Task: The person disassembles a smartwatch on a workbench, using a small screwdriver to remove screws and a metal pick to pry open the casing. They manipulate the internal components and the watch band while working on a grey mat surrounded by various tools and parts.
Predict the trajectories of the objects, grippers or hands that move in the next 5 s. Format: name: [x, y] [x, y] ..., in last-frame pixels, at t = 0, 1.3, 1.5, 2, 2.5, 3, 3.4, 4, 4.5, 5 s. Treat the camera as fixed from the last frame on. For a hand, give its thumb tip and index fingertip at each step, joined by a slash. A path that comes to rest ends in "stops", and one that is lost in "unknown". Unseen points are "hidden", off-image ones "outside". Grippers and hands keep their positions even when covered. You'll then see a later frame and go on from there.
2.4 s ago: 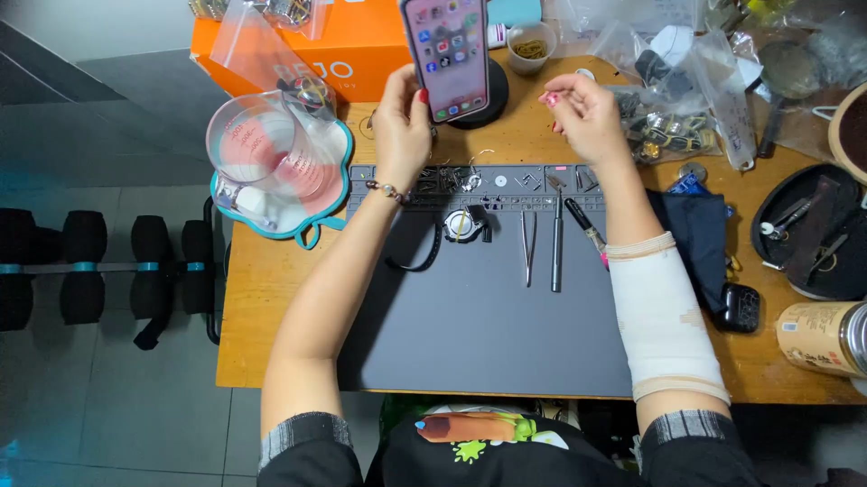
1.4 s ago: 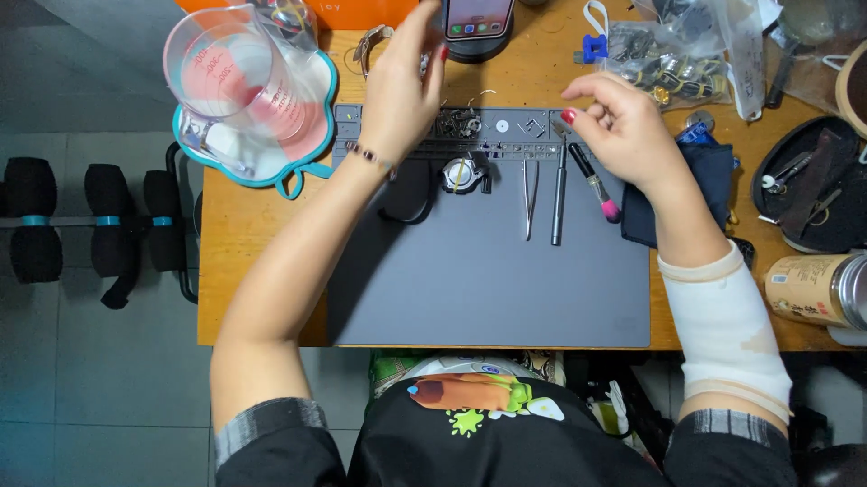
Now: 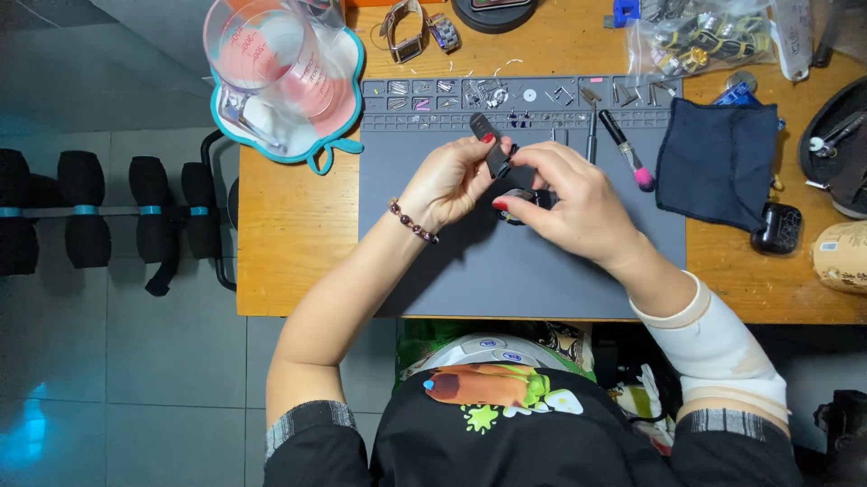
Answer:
black round watch: [515, 207] [515, 207] [515, 207] [526, 165] [488, 144] [526, 155] [538, 142] [549, 147] [540, 136] [537, 140]
detached black watch strap: [490, 146] [503, 148] [486, 140] [449, 137] stops
yellow rubber band: [495, 142] [495, 142] [495, 142] [526, 168] [484, 151] [521, 155] [531, 143] [549, 145] [547, 137] [542, 136]
left hand: [493, 134]/[495, 139] [492, 157]/[497, 149] [477, 153]/[484, 142] [484, 157]/[480, 137] [491, 159]/[499, 142] [522, 177]/[529, 144] [535, 162]/[533, 138] [538, 170]/[548, 127] [540, 157]/[527, 101] [542, 163]/[531, 113]
right hand: [504, 197]/[514, 163] [529, 177]/[528, 143] [540, 214]/[533, 162] [546, 170]/[570, 172] [532, 174]/[510, 167] [532, 155]/[541, 129] [548, 138]/[561, 131] [561, 146]/[559, 157] [578, 128]/[569, 129] [570, 135]/[567, 134]

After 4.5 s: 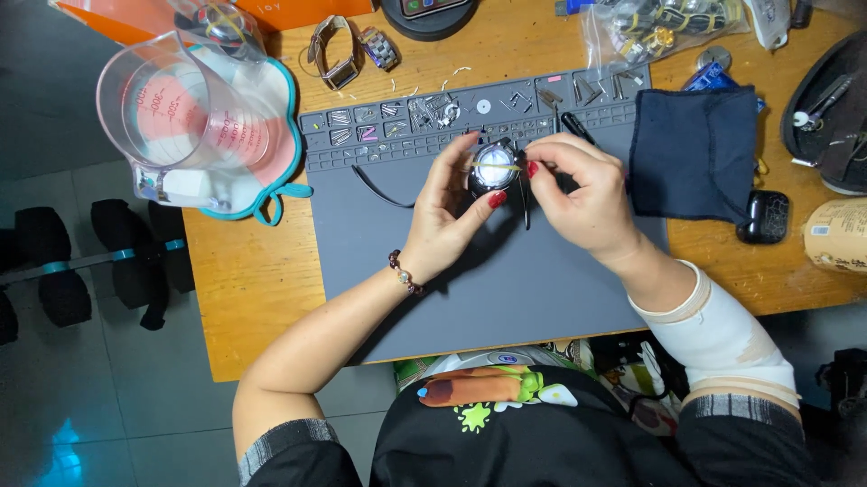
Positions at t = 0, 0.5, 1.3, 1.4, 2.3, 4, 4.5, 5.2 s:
black round watch: [496, 166] [494, 169] [490, 175] [491, 176] [500, 173] [455, 174] stops
yellow rubber band: [503, 166] [497, 169] [491, 176] [491, 176] [501, 170] [456, 173] stops
blue and silver marker pen: hidden hidden hidden hidden hidden [716, 145] [666, 150] [651, 168]
yellow-handled pliers: hidden hidden hidden hidden hidden [763, 129] [763, 129] [729, 125]
left hand: [499, 192]/[474, 132] [503, 194]/[481, 145] [503, 200]/[486, 152] [502, 200]/[487, 153] [506, 197]/[492, 152] [461, 196]/[435, 152] [459, 193]/[435, 153] [452, 196]/[427, 154]
right hand: [535, 157]/[525, 161] [525, 170]/[522, 168] [515, 175]/[515, 172] [513, 176]/[516, 171] [523, 165]/[524, 167] unknown

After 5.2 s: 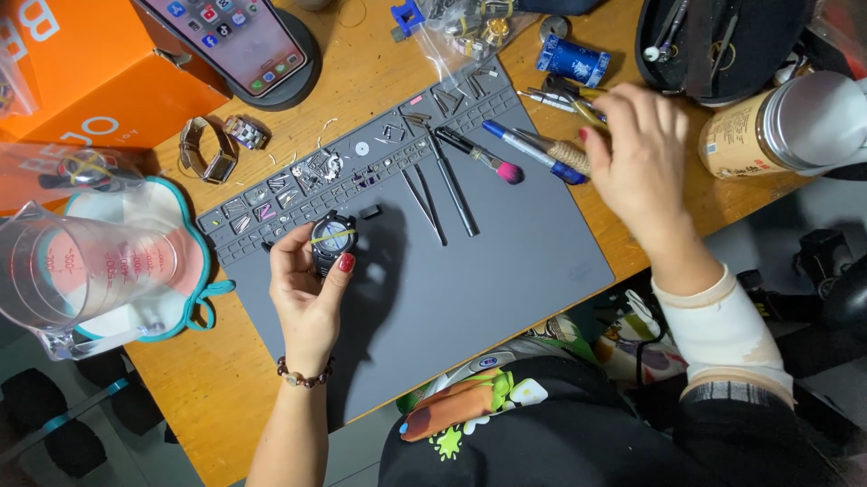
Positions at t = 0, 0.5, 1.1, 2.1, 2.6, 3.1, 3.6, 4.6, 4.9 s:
black round watch: [333, 237] [354, 240] [359, 245] [356, 248] [356, 240] [350, 239] stops
yellow rubber band: [333, 235] [354, 240] [359, 245] [354, 249] [356, 241] [352, 242] stops
yellow-handled pliers: [574, 97] [606, 57] [581, 92] stops
long metal pick: hidden hidden hidden hidden [498, 134] [387, 210] [378, 234] stops
left hand: [345, 256]/[308, 226] [365, 265]/[331, 233] [366, 270]/[333, 236] [368, 271]/[327, 239] [370, 260]/[331, 230] stops
right hand: [586, 130]/[594, 110] [625, 70]/[620, 77] [576, 119]/[566, 102] [703, 16]/[694, 16] [507, 134]/[484, 131] [397, 208]/[389, 215] [387, 227]/[379, 228] stops

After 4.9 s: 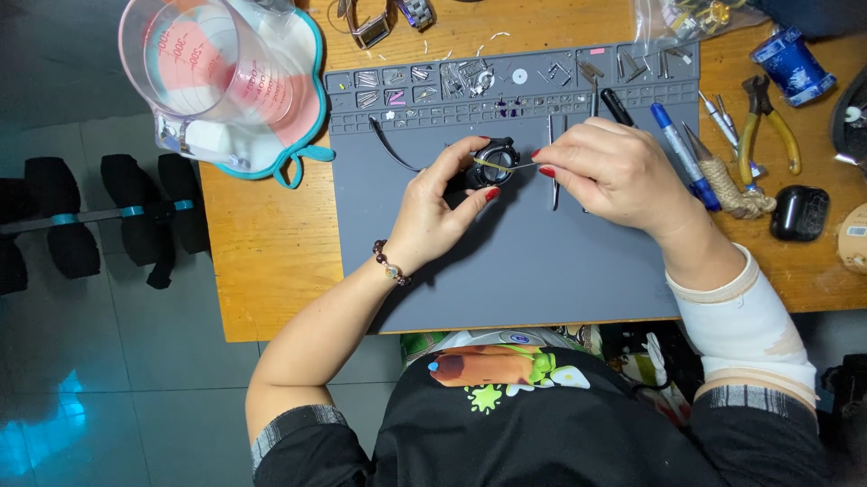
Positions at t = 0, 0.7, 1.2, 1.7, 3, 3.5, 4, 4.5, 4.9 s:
black round watch: [496, 162] [495, 167] [481, 145] [494, 165] [485, 163] [484, 163] [481, 159] [479, 154] [457, 141]
yellow rubber band: [494, 164] [495, 169] [486, 144] [490, 167] [483, 163] [481, 163] [483, 155] [497, 144] [475, 146]
long metal pick: [531, 165] [534, 156] [539, 156] [527, 163] [508, 167] [502, 164] [506, 151] [532, 127] [518, 161]
left hand: [499, 187]/[488, 136] [497, 193]/[488, 143] [459, 152]/[484, 158] [470, 151]/[515, 179] [456, 157]/[500, 179] [453, 158]/[501, 183] [450, 146]/[500, 191] [456, 152]/[489, 134] [423, 137]/[465, 141]
right hand: [545, 160]/[536, 159] [550, 156]/[537, 152] [555, 154]/[545, 150] [543, 158]/[533, 158] [534, 171]/[506, 166] [530, 172]/[505, 165] [547, 160]/[512, 151] [578, 144]/[541, 130] [563, 167]/[538, 166]

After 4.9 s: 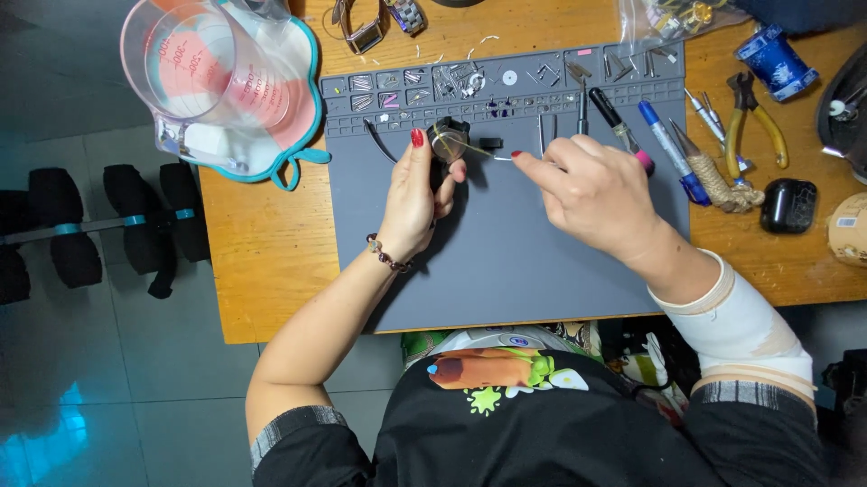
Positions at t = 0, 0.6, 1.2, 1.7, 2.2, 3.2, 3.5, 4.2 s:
black round watch: [448, 141] [471, 157] [481, 161] [440, 123] [468, 160] [465, 158] [444, 144] [465, 128]
yellow rubber band: [466, 145] [490, 140] [509, 129] [480, 144] [488, 149] [482, 146] [475, 143] [492, 153]
long metal pick: [508, 158] [529, 137] [552, 108] [525, 162] [528, 138] [521, 136] [511, 152] [524, 176]
left hand: [415, 137]/[457, 141] [462, 155]/[477, 166] [480, 176]/[489, 150] [443, 139]/[448, 114] [464, 162]/[481, 157] [464, 160]/[477, 145] [439, 140]/[455, 128] [461, 127]/[478, 120]
right hand: [552, 163]/[527, 163] [572, 144]/[542, 146] [593, 123]/[565, 115] [571, 156]/[536, 158] [559, 143]/[538, 138] [558, 138]/[532, 135] [552, 151]/[522, 150] [543, 178]/[529, 178]

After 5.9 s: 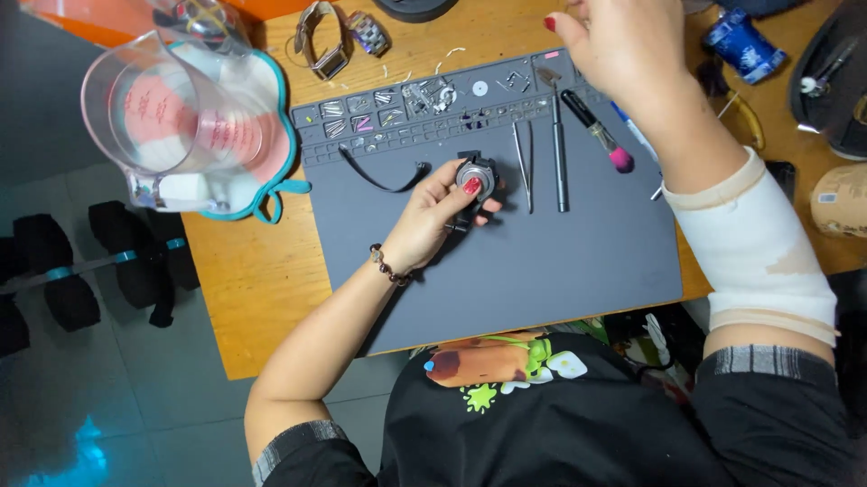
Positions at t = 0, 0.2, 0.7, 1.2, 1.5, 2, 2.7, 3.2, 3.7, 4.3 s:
black round watch: [475, 179] [482, 186] [481, 206] [488, 195] [492, 191] [496, 189] [484, 191] [496, 193] stops
small silver screwdriver: [679, 105] [679, 105] [679, 105] [679, 105] [679, 105] [679, 105] [679, 105] [679, 119] [681, 113] [652, 91]
left hand: [475, 186]/[486, 169] [477, 200]/[491, 171] [471, 218]/[465, 191] [481, 222]/[482, 196] [478, 204]/[491, 194] [488, 214]/[502, 180] [485, 239]/[489, 179] [497, 243]/[498, 177] [494, 244]/[495, 178] [493, 244]/[499, 184]

